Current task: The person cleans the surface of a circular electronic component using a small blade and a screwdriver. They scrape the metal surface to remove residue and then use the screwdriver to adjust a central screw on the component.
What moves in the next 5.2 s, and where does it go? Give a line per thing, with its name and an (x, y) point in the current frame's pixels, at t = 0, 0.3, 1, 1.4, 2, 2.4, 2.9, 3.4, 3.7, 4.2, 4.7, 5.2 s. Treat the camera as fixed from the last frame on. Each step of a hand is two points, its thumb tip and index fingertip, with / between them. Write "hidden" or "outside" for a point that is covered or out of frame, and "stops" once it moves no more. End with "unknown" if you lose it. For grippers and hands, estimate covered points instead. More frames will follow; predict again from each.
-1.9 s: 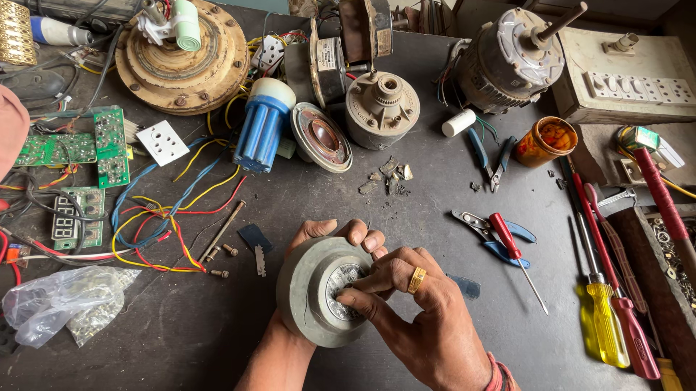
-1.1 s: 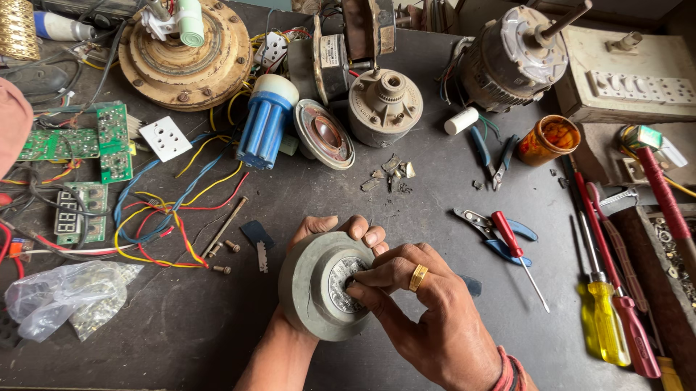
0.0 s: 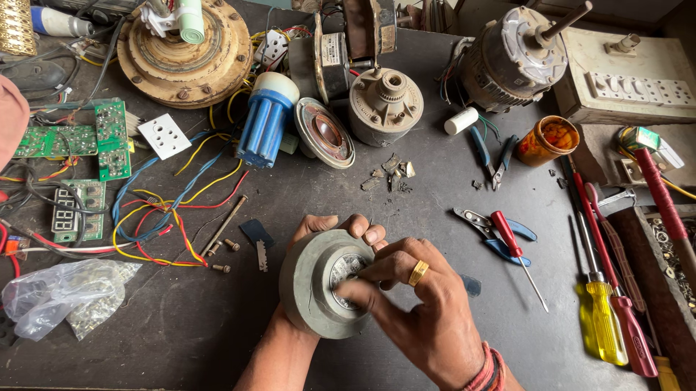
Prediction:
right hand: (344, 297)/(366, 273) (347, 296)/(370, 283) (340, 282)/(366, 283) (345, 287)/(369, 284) (341, 285)/(364, 281) (356, 297)/(374, 281) (362, 301)/(365, 269) (350, 294)/(371, 277) (362, 294)/(359, 272) (361, 299)/(366, 277) (355, 290)/(369, 277) (359, 290)/(369, 275)

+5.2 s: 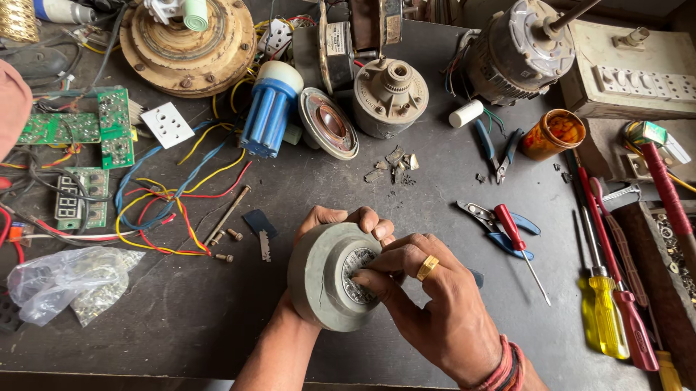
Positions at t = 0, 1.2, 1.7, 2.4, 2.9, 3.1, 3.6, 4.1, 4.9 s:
yellow-handled screwdriver: (604, 291) (604, 291) (604, 291) (604, 291) (604, 291) (604, 291) (597, 292) (596, 190) (521, 240)
right hand: (363, 284)/(374, 269) (364, 293)/(369, 274) (362, 296)/(368, 273) (365, 295)/(371, 275) (352, 275)/(371, 280) (375, 276)/(404, 274) (579, 304)/(599, 269) (652, 182)/(634, 151) (535, 227)/(645, 170)

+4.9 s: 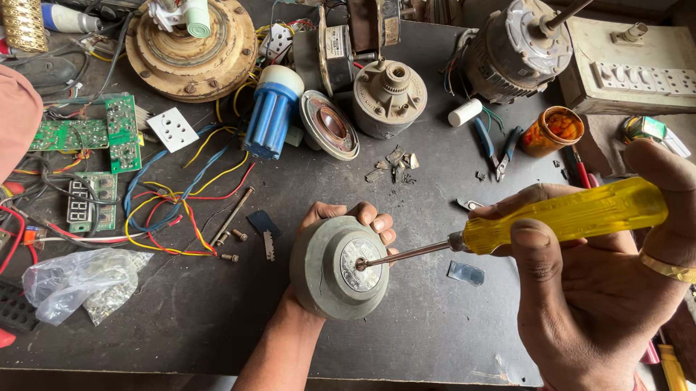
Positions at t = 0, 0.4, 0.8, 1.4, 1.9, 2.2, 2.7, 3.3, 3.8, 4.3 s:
yellow-handled screwdriver: (511, 228) (499, 214) (487, 212) (479, 211) (479, 211) (492, 217) (487, 229) (472, 234) (473, 229) (474, 237)
small metal screw: (361, 264) (361, 264) (362, 265) (362, 265) (362, 263) (355, 261) (353, 265) (347, 266) stops
right hand: (524, 215)/(627, 158) (524, 198)/(601, 143) (517, 190)/(569, 140) (513, 187)/(537, 149) (511, 190)/(546, 146) (548, 204)/(630, 130) (554, 221)/(602, 142) (534, 217)/(581, 138) (529, 214)/(581, 130) (521, 212)/(563, 149)

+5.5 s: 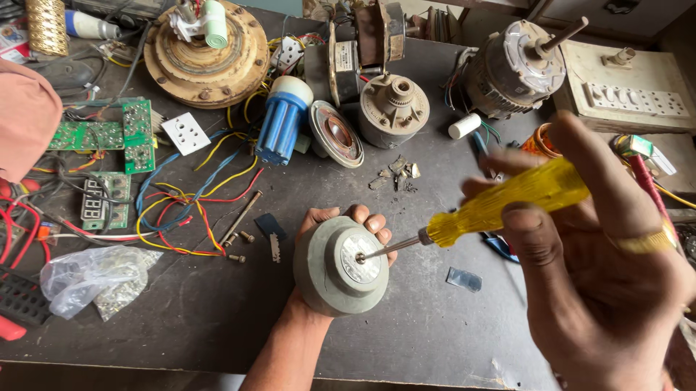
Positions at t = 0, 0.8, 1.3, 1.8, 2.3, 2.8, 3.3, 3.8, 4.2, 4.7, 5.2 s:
grey round speaker driver unit: (341, 265) (343, 271) (346, 276) (345, 276) (348, 280) (349, 278) (352, 276) (347, 274) (343, 269) (357, 262) (361, 256)
yellow-handled screwdriver: (476, 217) (484, 281) (479, 286) (485, 303) (488, 299) (482, 282) (491, 301) (482, 274) (481, 275) (488, 282) (490, 265)
small metal screw: (361, 258) (367, 269) (370, 277) (372, 277) (373, 279) (372, 277) (378, 275) (372, 273) (369, 269) (381, 265) (384, 257)
left hand: (330, 212)/(355, 224) (344, 214)/(362, 230) (350, 219)/(369, 236) (349, 220)/(368, 236) (350, 223)/(369, 237) (350, 219)/(371, 237) (351, 219)/(372, 236) (349, 216)/(371, 232) (347, 210)/(368, 228) (360, 207)/(381, 225) (365, 197)/(387, 216)
right hand: (517, 213)/(565, 130) (504, 320)/(491, 273) (485, 299)/(486, 268) (482, 295)/(496, 293) (479, 300)/(483, 290) (488, 316)/(463, 275) (495, 284)/(495, 282) (486, 273)/(455, 230) (476, 294)/(445, 250) (500, 279)/(514, 280) (501, 297)/(479, 252)

